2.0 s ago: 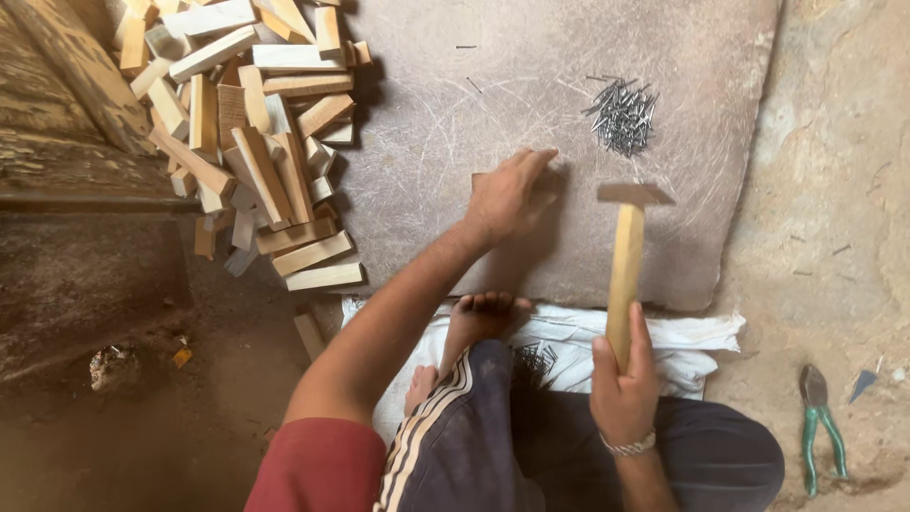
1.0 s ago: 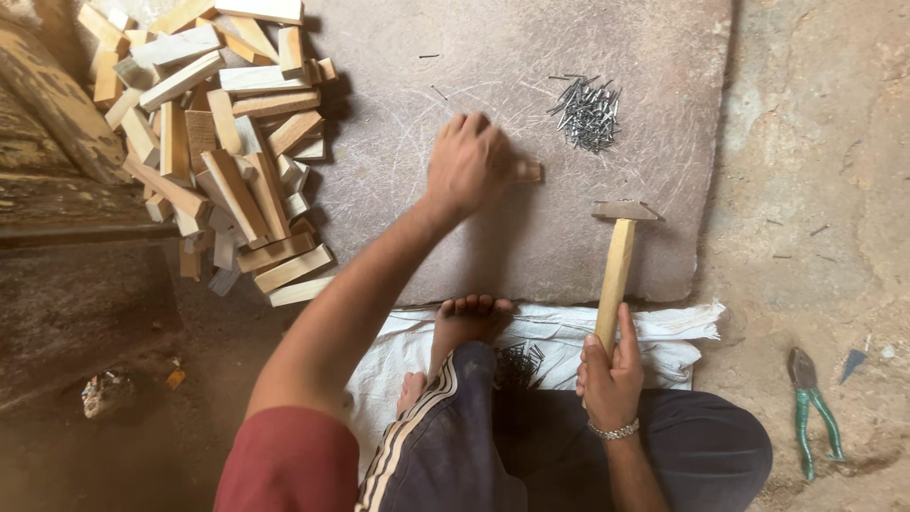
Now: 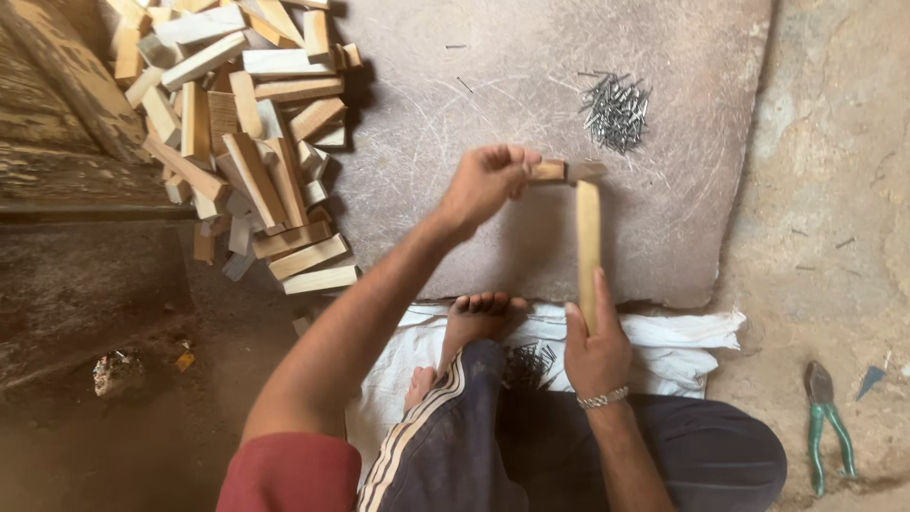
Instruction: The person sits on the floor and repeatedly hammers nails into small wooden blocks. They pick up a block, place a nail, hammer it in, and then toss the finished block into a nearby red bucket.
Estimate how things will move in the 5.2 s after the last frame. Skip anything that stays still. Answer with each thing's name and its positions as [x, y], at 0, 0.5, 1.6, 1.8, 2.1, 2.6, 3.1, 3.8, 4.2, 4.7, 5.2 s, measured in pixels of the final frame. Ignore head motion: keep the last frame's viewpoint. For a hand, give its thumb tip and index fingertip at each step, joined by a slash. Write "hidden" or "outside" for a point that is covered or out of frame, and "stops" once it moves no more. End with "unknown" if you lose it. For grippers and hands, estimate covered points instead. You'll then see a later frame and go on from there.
wooden-handled hammer: [589, 249] [606, 281] [595, 260] [606, 211] [583, 203] [574, 216] [599, 283] [599, 290] [597, 287] [592, 292] [613, 294]
brown wooden block: [533, 172] [491, 171] [489, 165] [491, 162] [493, 165] [492, 161] [524, 133] hidden hidden hidden hidden
pale cream wooden block: [321, 279] [321, 279] [321, 279] [321, 279] [321, 279] [321, 279] [321, 279] [321, 279] [321, 279] [383, 249] [512, 184]
left hand: [530, 171]/[536, 168] [530, 165]/[536, 157] [532, 157]/[534, 135] [533, 160]/[515, 106] [534, 163]/[510, 103] [514, 157]/[510, 105] [523, 147]/[519, 136] [566, 238]/[552, 233] [326, 273]/[321, 254] [376, 242]/[392, 234] [514, 186]/[525, 173]
right hand: [572, 308]/[602, 273] [585, 343]/[616, 305] [586, 327]/[619, 289] [580, 302]/[610, 264] [579, 287]/[605, 246] [569, 290]/[594, 250] [587, 340]/[603, 307] [596, 342]/[609, 307] [590, 340]/[594, 296] [584, 341]/[592, 297] [601, 342]/[615, 302]

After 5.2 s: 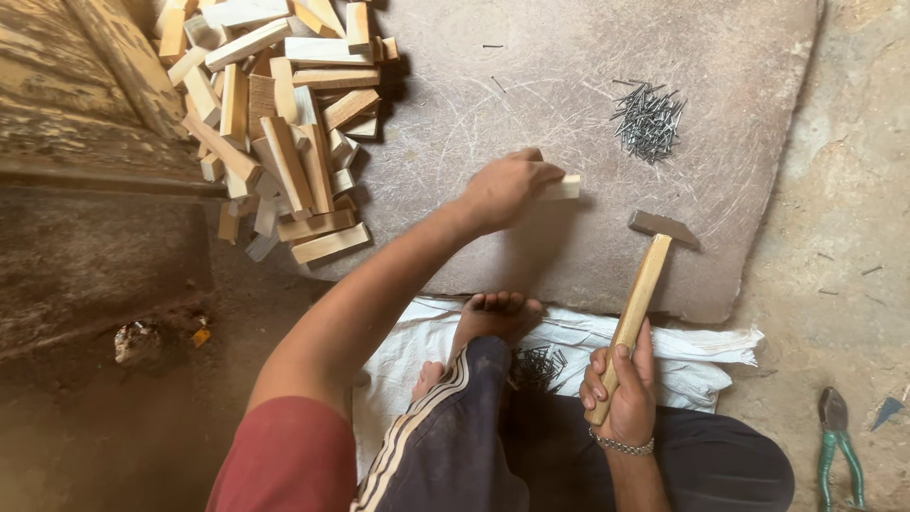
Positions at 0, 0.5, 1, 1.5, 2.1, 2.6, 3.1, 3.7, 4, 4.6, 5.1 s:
wooden-handled hammer: [638, 302] [638, 301] [636, 297] [592, 257] [619, 306] [610, 276] [603, 228] [621, 282] [632, 304] [631, 294] [631, 297]
pale cream wooden block: [547, 186] [542, 179] [542, 179] [547, 180] [532, 178] [523, 177] [523, 175] [525, 177] [549, 165] [543, 181] [548, 174]
left hand: [549, 187]/[561, 176] [606, 118]/[598, 118] [599, 125]/[596, 131] [555, 176]/[564, 162] [562, 173]/[569, 165] [562, 177]/[569, 164] [561, 181]/[554, 123] [544, 179]/[552, 127] [555, 174]/[551, 151] [532, 188]/[524, 167] [603, 78]/[600, 78]
right hand: [623, 348]/[639, 310] [622, 347]/[638, 311] [619, 345]/[638, 310] [575, 313]/[610, 279] [609, 354]/[619, 313] [596, 341]/[631, 304] [590, 309]/[620, 273] [602, 339]/[634, 305] [604, 360]/[640, 331] [601, 352]/[637, 321] [601, 353]/[637, 324]

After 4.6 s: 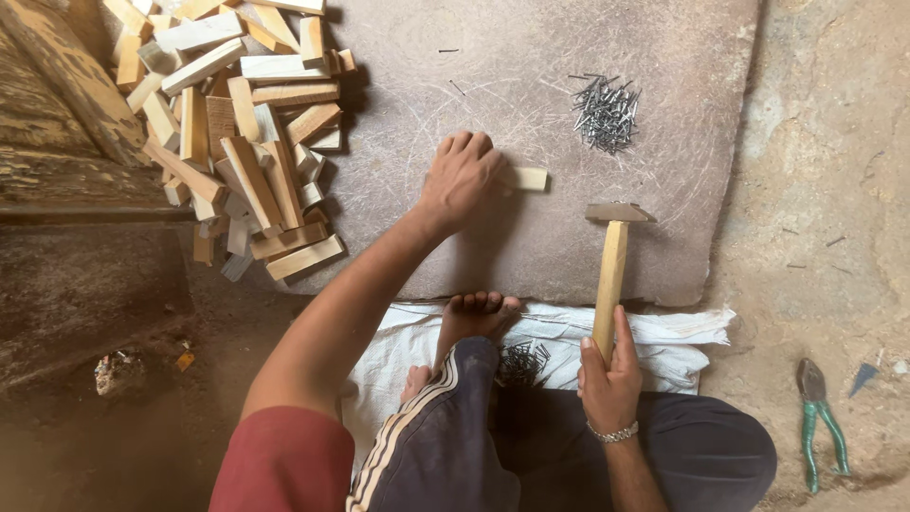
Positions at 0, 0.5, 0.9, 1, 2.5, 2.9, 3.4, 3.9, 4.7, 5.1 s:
wooden-handled hammer: [610, 282] [610, 285] [607, 279] [603, 278] [603, 294] [602, 293] [601, 288] [578, 220] [608, 223] [618, 270]
left hand: [505, 186]/[495, 166] [565, 72]/[562, 72] [556, 87]/[554, 84] [543, 108]/[540, 106] [547, 152]/[555, 145] [547, 152]/[555, 145] [553, 159]/[558, 145] [550, 161]/[540, 103] [537, 162]/[540, 104] [535, 162]/[542, 118]
right hand: [585, 342]/[618, 308] [585, 343]/[619, 311] [584, 338]/[617, 306] [581, 337]/[613, 305] [601, 343]/[608, 301] [599, 341]/[606, 300] [587, 336]/[611, 298] [574, 286]/[604, 248] [581, 283]/[609, 249] [594, 327]/[627, 292]

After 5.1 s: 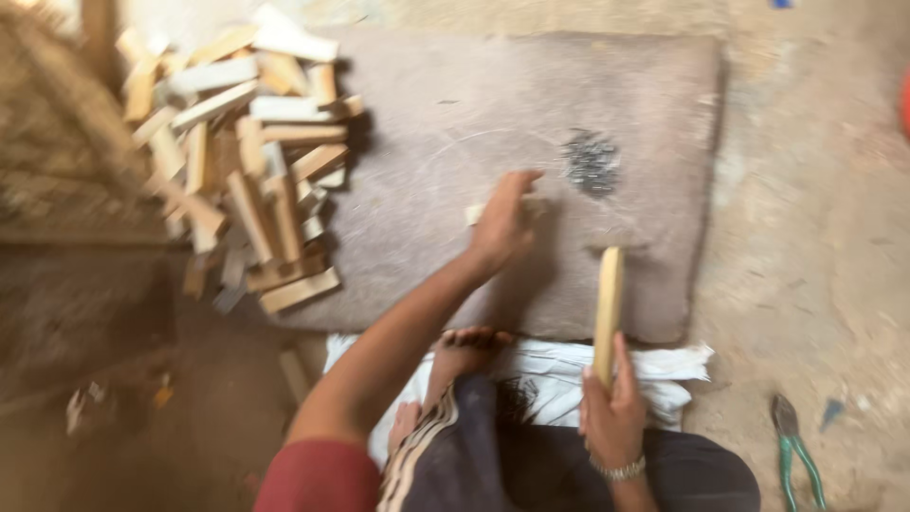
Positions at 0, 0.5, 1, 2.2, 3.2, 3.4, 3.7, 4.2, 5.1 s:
wooden-handled hammer: [609, 310] [606, 307] [597, 314] [618, 332] [617, 338] [614, 342] [579, 346] [610, 353] [605, 359]
pale cream wooden block: [506, 212] [811, 85] outside hidden hidden hidden hidden hidden hidden
light tan wooden block: [299, 290] [299, 290] [299, 290] [335, 254] [534, 235] [534, 235] [534, 235] [529, 212] [521, 218]
left hand: [528, 209]/[534, 170] [808, 126]/[765, 128] [585, 297]/[594, 277] [336, 272]/[338, 263] [570, 174]/[558, 178] [570, 172]/[565, 173] [569, 165]/[568, 168] [550, 205]/[555, 194] [551, 206]/[555, 199]
right hand: [589, 366]/[618, 331] [600, 356]/[607, 321] [592, 348]/[586, 331] [616, 364]/[605, 341] [616, 381]/[603, 357] [610, 389]/[597, 365] [584, 390]/[575, 354] [611, 394]/[596, 368] [610, 394]/[597, 369]

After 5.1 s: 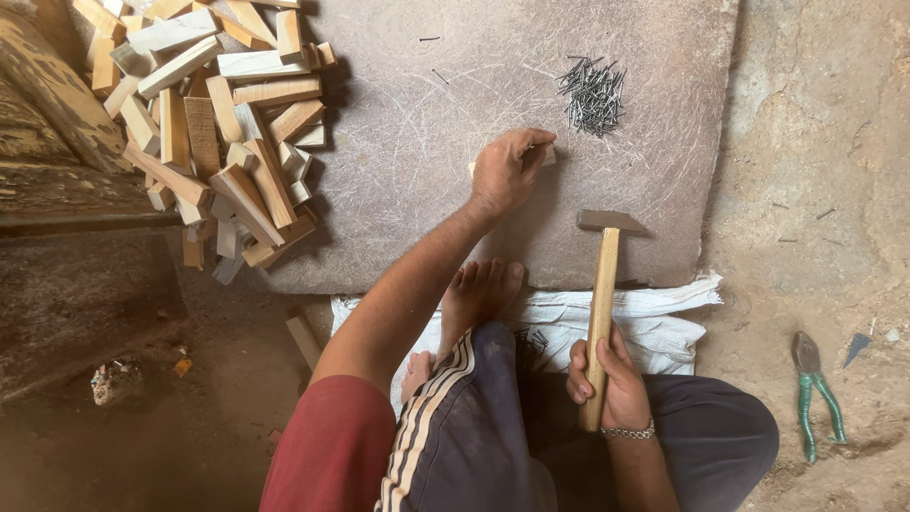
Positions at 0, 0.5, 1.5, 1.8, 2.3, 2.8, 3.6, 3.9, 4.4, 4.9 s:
wooden-handled hammer: [601, 304] [607, 244] [596, 221] [627, 294] [624, 285] [622, 286] [573, 241] [597, 288] stops
light tan wooden block: [512, 161] [507, 161] [508, 157] [526, 148] [503, 201] [516, 167] [516, 167] [506, 159] stops
left hand: [543, 146]/[548, 138] [548, 153]/[549, 122] [532, 158]/[538, 106] [531, 157]/[529, 136] [501, 211]/[498, 173] [535, 75]/[538, 86] [531, 137]/[539, 118] [541, 143]/[548, 136] stops
right hand: [606, 339]/[593, 314] [587, 310]/[625, 266] [583, 281]/[620, 236] [597, 332]/[636, 294] [597, 325]/[636, 287] [594, 327]/[635, 291] [559, 295]/[591, 253] [575, 332]/[608, 289] stops

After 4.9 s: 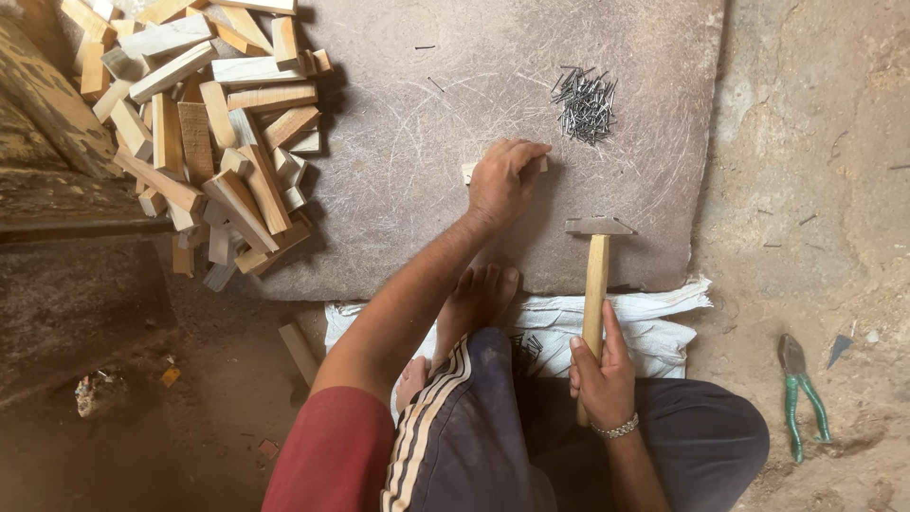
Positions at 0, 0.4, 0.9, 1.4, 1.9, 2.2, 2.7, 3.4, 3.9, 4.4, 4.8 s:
wooden-handled hammer: [594, 299] [622, 223] [663, 210] [611, 281] [602, 260] [604, 268] [608, 287] [597, 291] [597, 290] [604, 287] [614, 290]
light tan wooden block: [505, 169] [503, 174] [503, 166] [504, 162] outside outside hidden hidden hidden hidden hidden
orange-brown wooden block: [245, 210] [245, 210] [245, 210] [245, 210] [245, 210] [245, 210] [245, 210] [228, 207] [284, 209] [498, 183] [516, 179]
left hand: [539, 157]/[545, 151] [542, 168]/[534, 117] [528, 164]/[524, 110] [526, 165]/[528, 122] [794, 37]/[758, 37] outside/[903, 13] [313, 238]/[303, 237] [249, 225]/[223, 234] [293, 221]/[297, 214] [494, 202]/[497, 193] [509, 185]/[506, 158]
right hand: [573, 341]/[606, 301] [590, 299]/[625, 256] [599, 283]/[642, 244] [584, 318]/[622, 281] [588, 295]/[609, 262] [593, 302]/[612, 271] [595, 316]/[610, 274] [584, 318]/[599, 276] [583, 320]/[602, 278] [594, 319]/[613, 279] [602, 320]/[623, 281]

